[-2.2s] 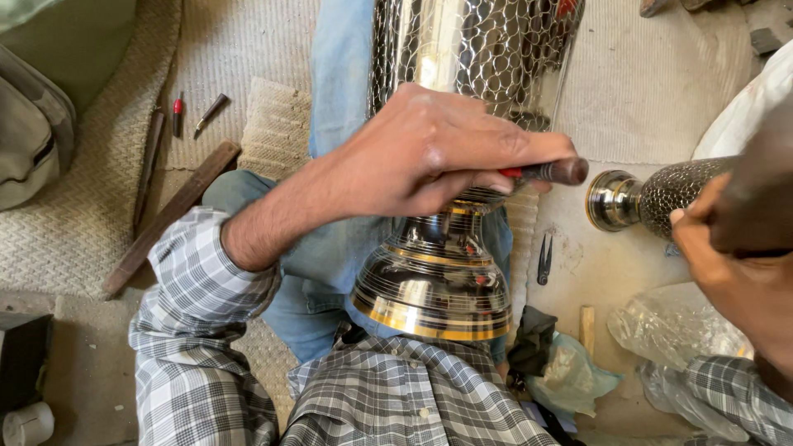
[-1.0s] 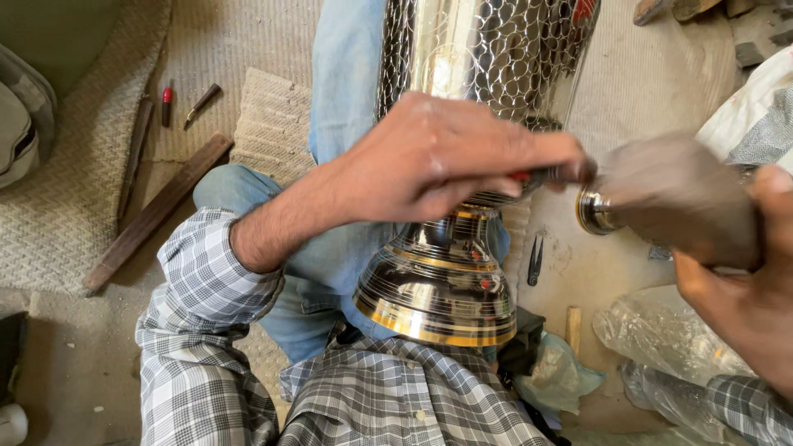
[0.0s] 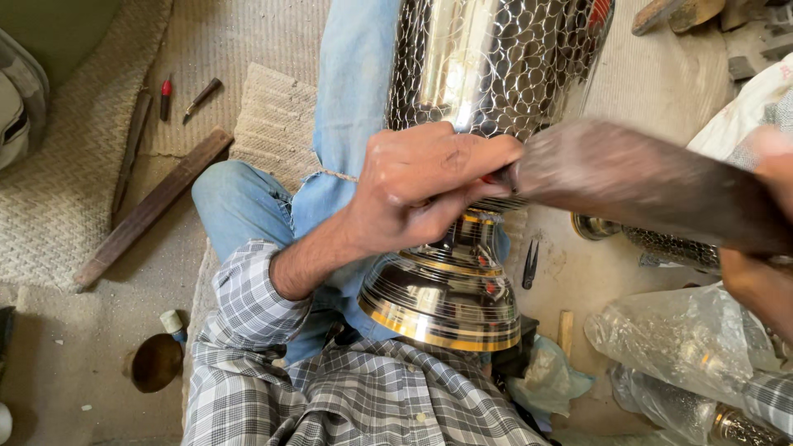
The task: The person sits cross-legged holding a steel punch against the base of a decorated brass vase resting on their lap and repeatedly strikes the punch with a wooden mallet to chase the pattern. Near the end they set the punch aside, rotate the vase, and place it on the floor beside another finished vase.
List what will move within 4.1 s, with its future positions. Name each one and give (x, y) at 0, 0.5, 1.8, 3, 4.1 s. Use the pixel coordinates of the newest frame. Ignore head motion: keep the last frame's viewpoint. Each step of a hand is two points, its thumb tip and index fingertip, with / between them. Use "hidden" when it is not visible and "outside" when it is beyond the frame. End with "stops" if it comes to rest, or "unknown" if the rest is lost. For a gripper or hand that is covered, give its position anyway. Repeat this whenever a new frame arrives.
steel punch with red band: (502, 178) (542, 168) (537, 203) (482, 172) (212, 136)
wooden mallet: (657, 186) (729, 200) (722, 222) (661, 139) (631, 154)
left hand: (500, 185)/(516, 148) (513, 190)/(561, 141) (491, 197)/(539, 182) (477, 177)/(483, 150) (246, 140)/(201, 117)
right hand: (700, 225)/(705, 190) (713, 256)/(701, 229) (755, 226)/(721, 220) (724, 175)/(757, 122) (629, 177)/(678, 131)

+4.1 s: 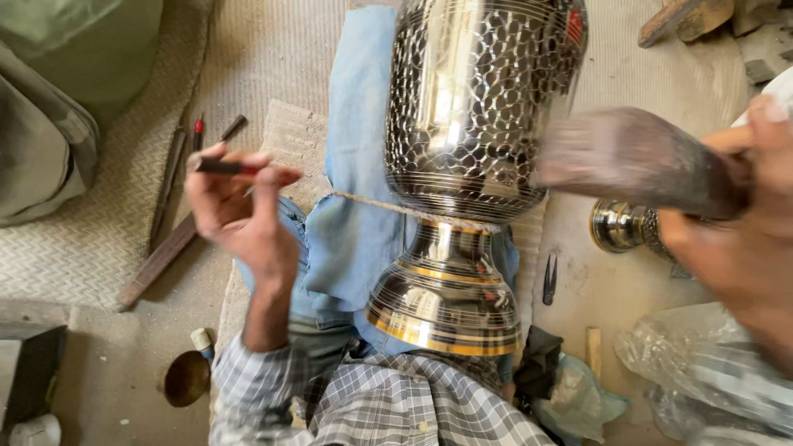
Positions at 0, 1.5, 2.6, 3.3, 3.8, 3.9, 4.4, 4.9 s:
large engraved brass vase: (483, 99) (483, 99) (488, 80) (499, 121) (508, 111) (499, 103) (467, 113) (464, 126)
flared gold-rimmed vase base: (446, 295) (446, 295) (599, 183) (647, 140) (660, 149) (652, 144) (631, 150) (616, 177)
wooden mallet: (644, 164) (515, 236) stops
braided rope: (409, 212) (490, 255) (453, 290) stops
left hand: (267, 170)/(228, 151) (281, 264)/(282, 257) outside (300, 69)/(305, 55) (270, 66)/(268, 89) (266, 62)/(263, 85) (265, 60)/(244, 94) (276, 61)/(270, 81)
right hand: (643, 186)/(688, 138) (509, 395)/(493, 353) (637, 115)/(633, 115) (675, 156)/(654, 153) (663, 212)/(660, 203) (636, 243)/(671, 215) (609, 146)/(627, 120) (620, 191)/(639, 180)

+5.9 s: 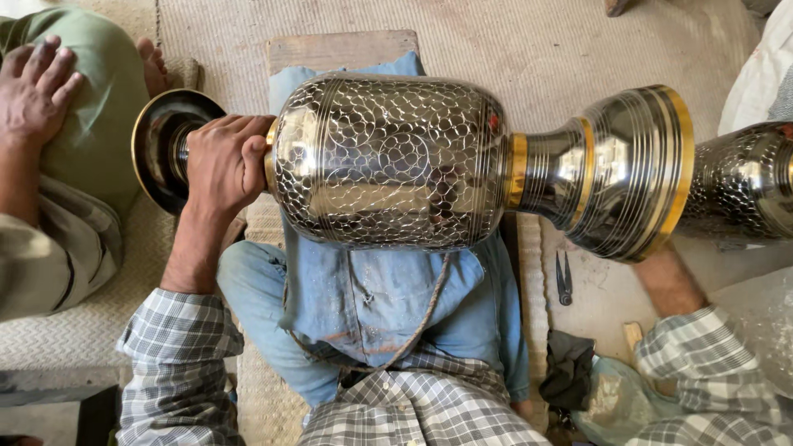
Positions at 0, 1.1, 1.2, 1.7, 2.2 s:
large engraved brass vase: (389, 161) (353, 163) (354, 163) (384, 159) (369, 149)
flared gold-rimmed vase base: (613, 173) (569, 240) (567, 243) (588, 255) (588, 255)
left hand: (262, 128)/(279, 124) (230, 132)/(243, 141) (228, 131)/(242, 140) (255, 139)/(259, 124) (154, 164)/(151, 146)
right hand: (570, 175)/(575, 151) (590, 230)/(581, 210) (593, 237)/(590, 208) (535, 213)/(546, 184) (488, 213)/(514, 179)

